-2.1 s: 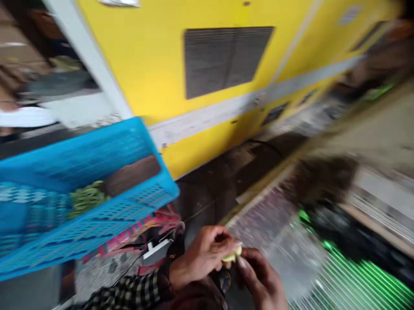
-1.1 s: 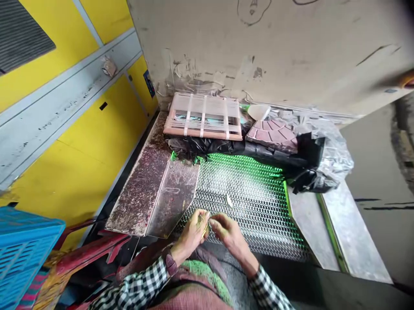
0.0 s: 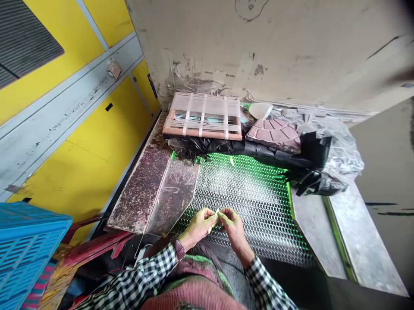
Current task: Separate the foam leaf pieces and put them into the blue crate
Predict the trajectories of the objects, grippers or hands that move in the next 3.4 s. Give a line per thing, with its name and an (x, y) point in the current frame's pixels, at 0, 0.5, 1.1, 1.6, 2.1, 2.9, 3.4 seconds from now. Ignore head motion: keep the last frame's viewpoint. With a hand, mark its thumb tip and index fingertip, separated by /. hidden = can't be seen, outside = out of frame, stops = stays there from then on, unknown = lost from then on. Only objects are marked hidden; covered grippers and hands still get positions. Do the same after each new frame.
stack of pale green foam leaves: (215, 216) (208, 216) (208, 214) (214, 218) (214, 207) (219, 215) (205, 206)
pale green foam leaf: hidden (221, 205) (224, 180) (224, 180) hidden hidden hidden
pale green foam leaf: hidden hidden (226, 207) (228, 187) (228, 187) hidden hidden
pale green foam leaf: hidden hidden hidden hidden (223, 208) (228, 182) (228, 182)
pale green foam leaf: hidden hidden hidden hidden (237, 209) (243, 179) (243, 179)
left hand: (220, 215)/(215, 220) (216, 214)/(211, 219) (214, 210)/(215, 214) (216, 213)/(218, 217) (225, 209)/(220, 199) (220, 205)/(221, 194) (211, 199)/(211, 197)
right hand: (218, 211)/(219, 215) (225, 203)/(225, 206) (220, 215)/(220, 218) (217, 219)/(218, 222) (236, 205)/(237, 211) (222, 216)/(222, 222) (246, 206)/(243, 210)

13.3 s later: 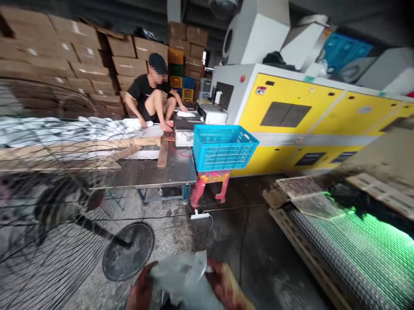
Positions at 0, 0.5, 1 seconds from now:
translucent plastic bag: (181, 280) (234, 222) (249, 214)
left hand: (156, 269)/(159, 265) (211, 206)/(210, 207) unknown
right hand: (208, 274)/(204, 269) (262, 233)/(258, 232) (268, 215)/(265, 209)

